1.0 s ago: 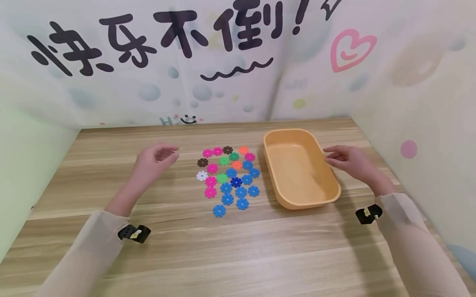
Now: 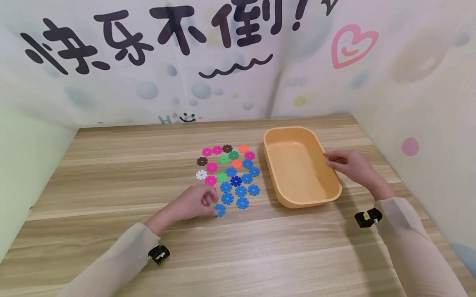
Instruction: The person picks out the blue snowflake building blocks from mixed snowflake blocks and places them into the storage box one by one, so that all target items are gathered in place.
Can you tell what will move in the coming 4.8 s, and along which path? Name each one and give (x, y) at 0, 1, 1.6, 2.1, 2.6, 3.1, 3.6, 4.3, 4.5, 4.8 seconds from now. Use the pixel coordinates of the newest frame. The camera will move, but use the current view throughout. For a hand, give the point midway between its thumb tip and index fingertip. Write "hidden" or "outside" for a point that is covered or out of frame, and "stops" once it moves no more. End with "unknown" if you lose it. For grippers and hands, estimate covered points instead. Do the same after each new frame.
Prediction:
blue snowflake block: (220, 210) (220, 209) (223, 213) (224, 212) (225, 213) (226, 213) (229, 212) (236, 185) (243, 178) (261, 170)
left hand: (217, 207) (218, 210) (222, 213) (223, 214) (224, 214) (226, 215) (228, 210) (237, 179) (243, 173) (261, 163)

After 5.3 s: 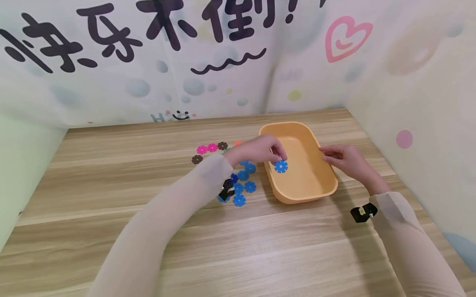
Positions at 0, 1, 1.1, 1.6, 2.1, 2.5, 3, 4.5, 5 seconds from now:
blue snowflake block: (281, 166) (285, 180) (284, 181) (283, 182) stops
left hand: (282, 160) (286, 174) (285, 175) (283, 177) (286, 170) (285, 165) (255, 172) (226, 196) (226, 196)

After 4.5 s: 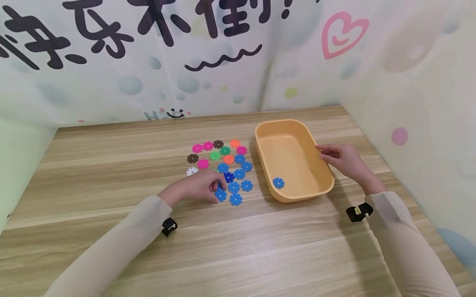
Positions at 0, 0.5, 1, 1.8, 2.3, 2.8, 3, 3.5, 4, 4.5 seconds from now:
blue snowflake block: (221, 196) (221, 195) (221, 195) (222, 194) (223, 193) (236, 177) (243, 172) (263, 166) (280, 163) (278, 168)
left hand: (222, 196) (222, 196) (222, 196) (222, 195) (225, 188) (237, 172) (245, 166) (264, 159) (281, 157) (277, 161)

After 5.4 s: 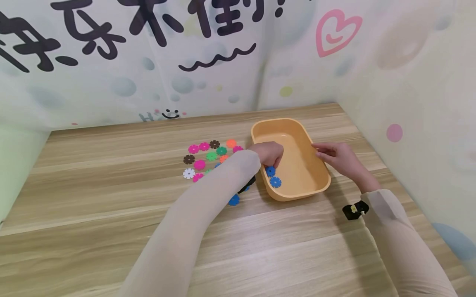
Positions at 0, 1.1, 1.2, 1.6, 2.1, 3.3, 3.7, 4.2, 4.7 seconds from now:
left hand: (273, 165) (278, 156) (277, 155) (264, 160) (242, 177) (234, 201) (233, 201) (234, 201) (235, 197)

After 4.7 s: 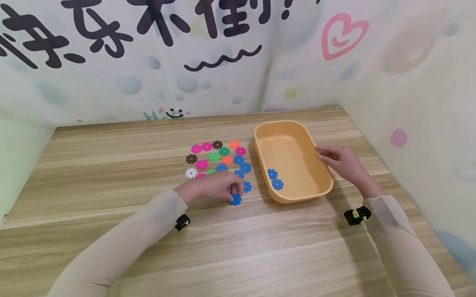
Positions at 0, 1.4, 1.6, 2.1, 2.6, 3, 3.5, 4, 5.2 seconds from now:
blue snowflake block: (235, 199) (271, 155) (273, 154) (268, 156) (269, 162) stops
left hand: (237, 198) (274, 151) (275, 150) (268, 153) (268, 157) (268, 158) (277, 149) (262, 154) (246, 188)

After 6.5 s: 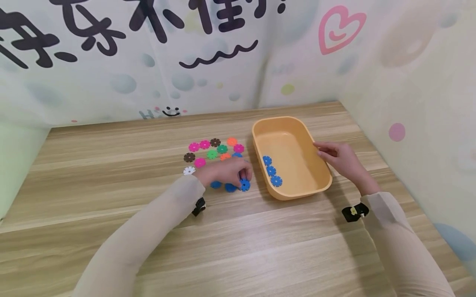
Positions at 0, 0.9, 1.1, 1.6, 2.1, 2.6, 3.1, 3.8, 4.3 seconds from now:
blue snowflake block: (244, 185) (252, 159) (257, 154) (266, 149) stops
left hand: (245, 183) (252, 154) (258, 149) (268, 144) (267, 143) (265, 146) (266, 148) (271, 140) (250, 160)

